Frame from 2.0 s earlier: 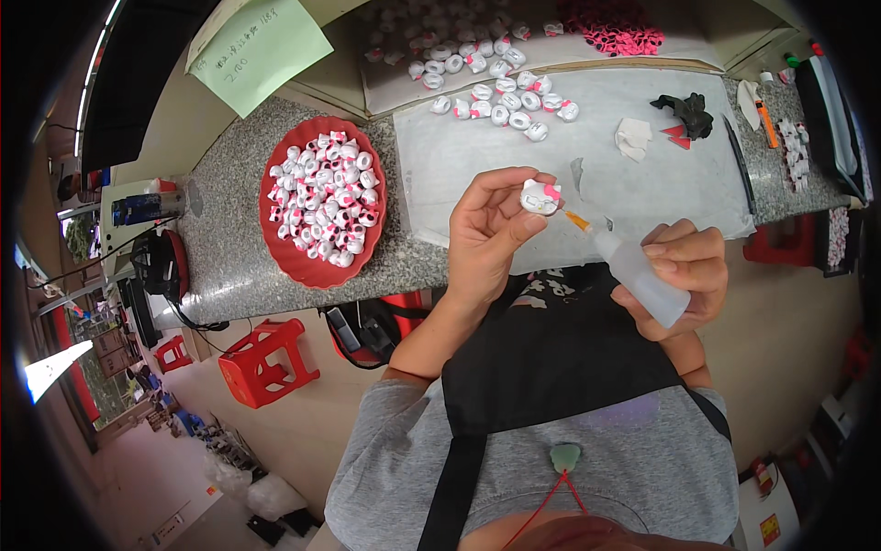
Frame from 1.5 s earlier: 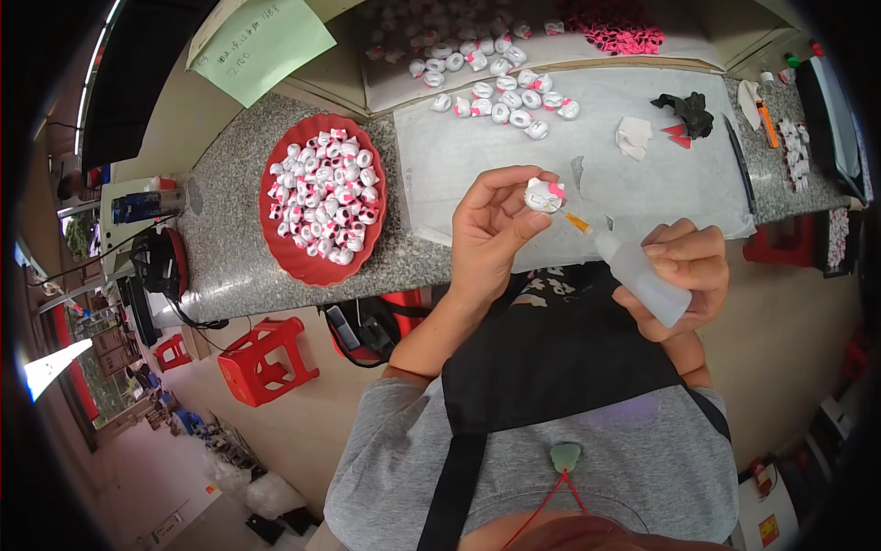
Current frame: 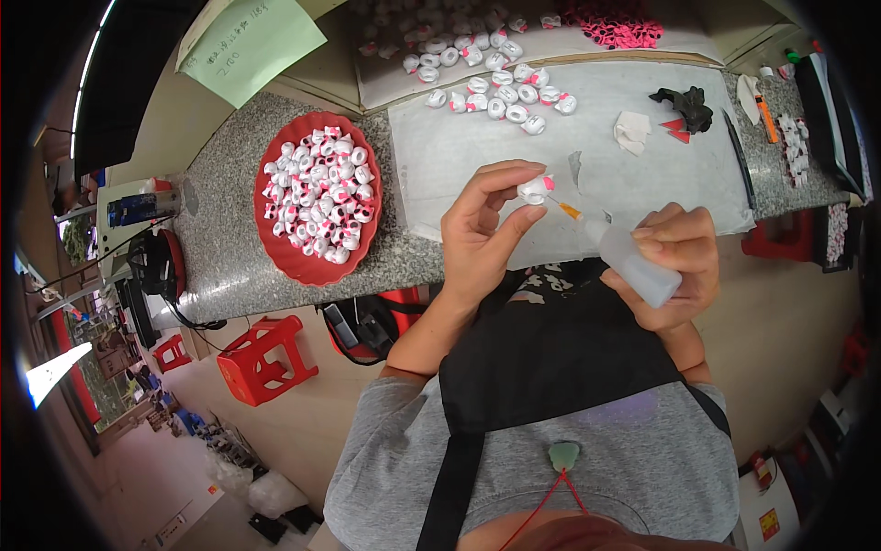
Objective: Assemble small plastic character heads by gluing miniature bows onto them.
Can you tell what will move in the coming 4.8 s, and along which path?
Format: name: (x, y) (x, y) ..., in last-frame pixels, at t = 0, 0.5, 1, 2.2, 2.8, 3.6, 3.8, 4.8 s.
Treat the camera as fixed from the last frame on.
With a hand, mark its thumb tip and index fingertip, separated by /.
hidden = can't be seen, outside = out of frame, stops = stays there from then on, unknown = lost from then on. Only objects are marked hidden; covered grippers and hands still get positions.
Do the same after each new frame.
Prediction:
translucent glue bottle with orange nozzle: (633, 262) (635, 47) (638, 55) (626, 217) (620, 210) (611, 222) (669, 195) (603, 193)
white cat head with pink bow: (535, 189) (441, 165) (480, 158) (574, 214) (565, 195) (543, 182) (543, 180) (349, 196)
miniature pink sunglasses: hidden hidden hidden hidden (570, 210) (554, 193) (550, 189) hidden
white tissue piece: (630, 131) (630, 131) (630, 131) (630, 131) (630, 131) (560, 179) (628, 179) (608, 142)
left hand: (537, 212)/(525, 170) (452, 181)/(423, 147) (487, 179)/(464, 142) (562, 233)/(567, 198) (553, 213)/(551, 177) (541, 195)/(539, 166) (535, 191)/(535, 163) (370, 198)/(349, 190)
right hand: (598, 275)/(648, 247) (617, 50)/(616, 34) (607, 59)/(608, 54) (574, 233)/(572, 191) (578, 219)/(567, 176) (577, 198)/(574, 182) (627, 188)/(630, 171) (563, 204)/(554, 155)

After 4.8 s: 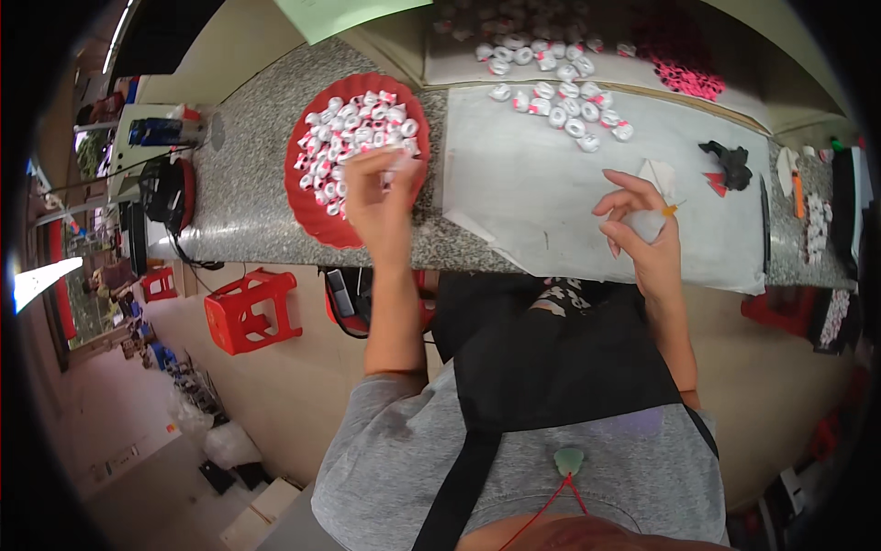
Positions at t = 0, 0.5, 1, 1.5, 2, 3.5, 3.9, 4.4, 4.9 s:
translucent glue bottle with orange nozzle: (646, 225) (690, 234) (737, 252) (674, 301) (666, 302) (658, 295) (688, 201) (662, 70) (653, 178)
white cat head with pink bow: (622, 131) (613, 152) (599, 184) (591, 197) (588, 198) (587, 201) (515, 148) (523, 160) (602, 191)
left hand: (420, 169)/(402, 156) (624, 141)/(636, 127) (597, 205)/(601, 170) (587, 219)/(584, 167) (584, 221)/(583, 168) (583, 225)/(586, 180) (520, 172)/(506, 129) (526, 180)/(514, 136) (595, 210)/(594, 164)
right hand: (608, 224)/(610, 176) (685, 240)/(688, 206) (720, 262)/(750, 241) (636, 308)/(693, 293) (632, 307)/(683, 296) (624, 299)/(672, 287) (666, 205)/(690, 181) (661, 77)/(671, 63) (621, 178)/(621, 169)

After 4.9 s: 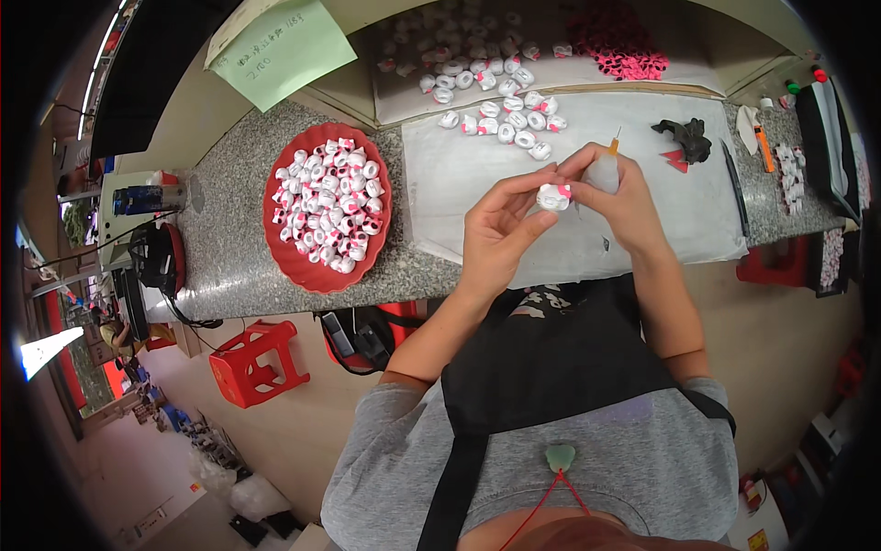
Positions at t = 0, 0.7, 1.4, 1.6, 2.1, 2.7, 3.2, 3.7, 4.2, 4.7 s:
translucent glue bottle with orange nozzle: (603, 172) (639, 219) (618, 236) (610, 236) (614, 242) (616, 236) (619, 242) (594, 208) (663, 206) (651, 210)
white cat head with pink bow: (553, 197) (556, 212) (558, 221) (566, 234) (569, 239) (569, 231) (565, 249) (352, 195) stops
miniature pink sunglasses: hidden (581, 230) (572, 236) (570, 246) (572, 251) (572, 241) hidden hidden hidden hidden
left hand: (551, 216)/(542, 172) (555, 233)/(550, 192) (553, 240)/(554, 204) (557, 249)/(559, 217) (558, 255)/(562, 228) (558, 248)/(559, 213) (565, 260)/(565, 230) (385, 198)/(359, 181) (369, 202)/(373, 207) (366, 200)/(361, 181)
right hand: (572, 179)/(571, 171) (598, 231)/(604, 223) (575, 250)/(581, 206) (569, 253)/(570, 213) (571, 255)/(574, 225) (578, 245)/(573, 212) (580, 253)/(576, 225) (564, 223)/(567, 169) (637, 201)/(633, 181) (624, 209)/(620, 190)

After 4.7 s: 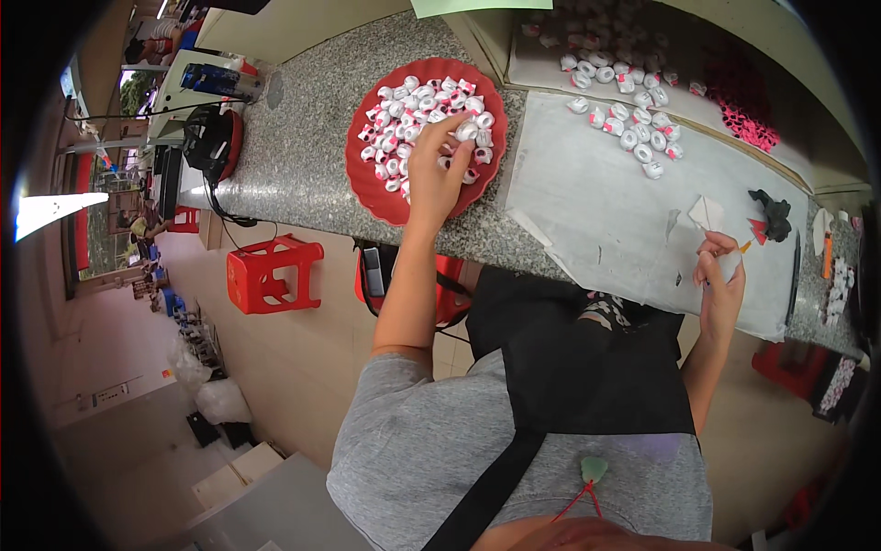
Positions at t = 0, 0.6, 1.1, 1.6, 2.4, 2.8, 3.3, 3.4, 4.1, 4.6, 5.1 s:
translucent glue bottle with orange nozzle: (727, 264) (707, 233) (727, 245) (668, 226) (691, 237) (722, 254) (778, 260) (769, 255) (712, 273) (680, 258) (675, 253)
white cat head with pink bow: (465, 131) (615, 178) (624, 190) (623, 198) (631, 209) (636, 206) (630, 203) (631, 208) (642, 217) (641, 220) (634, 220)
miniature pink sunglasses: hidden (609, 184) (620, 193) (616, 203) (628, 217) (632, 213) (624, 209) (625, 212) (641, 222) (641, 224) (632, 231)
white tissue piece: (706, 214) (702, 211) (691, 221) (634, 192) (666, 205) (702, 232) (680, 217) stops
small red triangular scraper: (758, 236) (758, 236) (758, 236) (758, 236) (758, 236) (758, 236) (758, 236) (758, 236) (681, 246) (659, 222) (649, 217)
left hand: (474, 148)/(477, 127) (599, 191)/(600, 154) (611, 198)/(614, 170) (618, 216)/(611, 178) (626, 226)/(620, 189) (627, 223)/(623, 189) (621, 216)/(624, 188) (621, 215)/(627, 194) (640, 236)/(643, 200) (637, 238)/(644, 205) (628, 231)/(630, 216)
right hand: (706, 253)/(707, 235) (704, 233)/(713, 215) (698, 231)/(702, 231) (633, 206)/(645, 198) (658, 215)/(673, 215) (698, 238)/(703, 239) (766, 246)/(771, 240) (762, 245)/(769, 238) (688, 251)/(698, 246) (669, 235)/(676, 225) (654, 235)/(665, 229)

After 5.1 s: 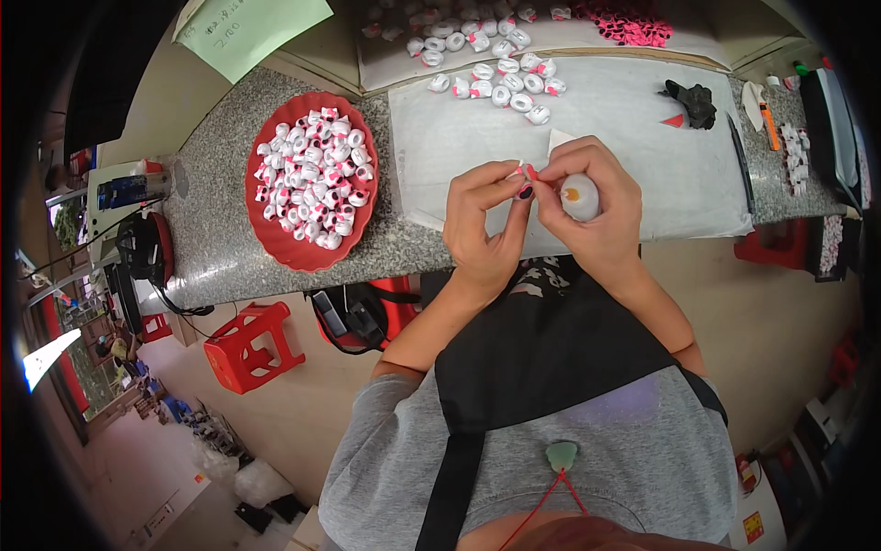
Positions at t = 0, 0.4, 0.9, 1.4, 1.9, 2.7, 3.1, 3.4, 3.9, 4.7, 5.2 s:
translucent glue bottle with orange nozzle: (580, 197) (579, 200) (670, 171) (653, 171) (683, 159) (689, 209) (667, 275) (653, 278) (657, 281) (657, 279) (650, 278)
white cat head with pink bow: (522, 180) (520, 176) (523, 174) (460, 161) hidden hidden hidden hidden hidden hidden hidden
white cat head with pink bow: (538, 114) (538, 114) (538, 114) (538, 114) (538, 114) (544, 161) (549, 175) (557, 181) stops
small red triangular scraper: (531, 172) (536, 178) (630, 148) (645, 144) (656, 142) (662, 148) stops
left hand: (525, 192)/(514, 178) (518, 190)/(515, 179) (531, 193)/(508, 166) (455, 165)/(445, 155) (454, 134)/(452, 121) (544, 179)/(528, 132) (551, 198)/(533, 145) (557, 203)/(542, 152) stops
right hand: (550, 187)/(557, 176) (550, 191)/(559, 183) (638, 164)/(644, 164) (645, 162)/(641, 160) (674, 153)/(681, 148) (669, 223)/(700, 193) (615, 294)/(689, 266) (602, 296)/(673, 273) (605, 300)/(673, 277) (608, 293)/(675, 274) (603, 297)/(666, 273)

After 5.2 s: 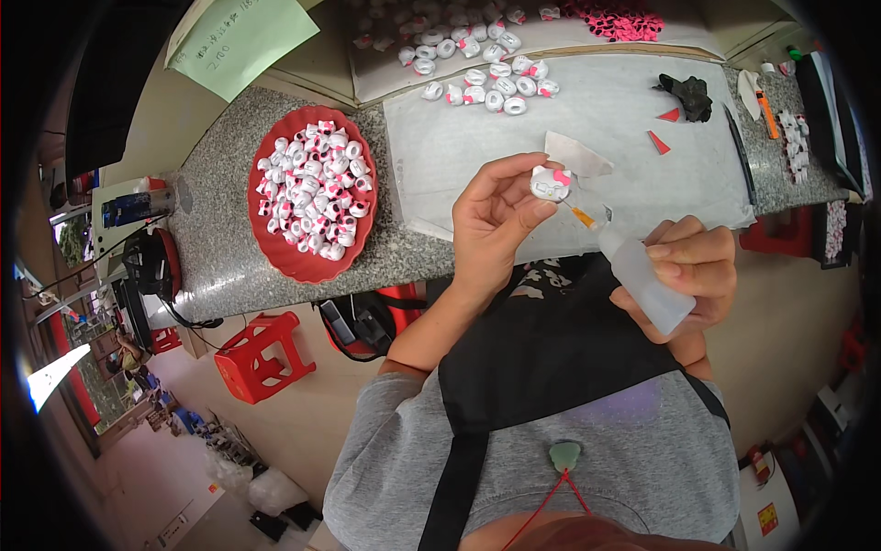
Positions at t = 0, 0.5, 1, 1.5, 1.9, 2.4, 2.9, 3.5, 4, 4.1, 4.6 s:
translucent glue bottle with orange nozzle: (648, 281) (705, 189) (705, 181) (684, 156) (688, 163) (691, 176) (701, 223) (684, 213) (636, 189) (638, 193) (630, 214)
white cat head with pink bow: (551, 182) (516, 153) (511, 148) stops
crumpled black rag: (687, 96) (687, 96) (687, 96) (703, 134) (705, 126) (715, 135) (744, 83) (711, 102) stops
long black tweezers: (742, 154) (742, 154) (742, 154) (742, 154) (742, 154) (742, 154) (742, 154) (742, 154) (742, 154) (738, 131) (683, 172)
left hand: (553, 207)/(539, 155) (522, 175)/(510, 147) (646, 80)/(655, 64) (684, 107)/(682, 110) (689, 111)/(688, 114) (702, 120)/(700, 121) (727, 66)/(725, 60) (564, 109)/(564, 95) (641, 204)/(641, 144) (646, 200)/(648, 153) (644, 168)/(656, 185)
right hand: (602, 301)/(664, 277) (700, 199)/(721, 179) (704, 180)/(704, 155) (679, 151)/(684, 133) (689, 153)/(685, 134) (701, 144)/(689, 146) (712, 188)/(699, 194) (695, 180)/(680, 186) (712, 138)/(718, 124) (739, 137)/(746, 123) (714, 201)/(705, 171)

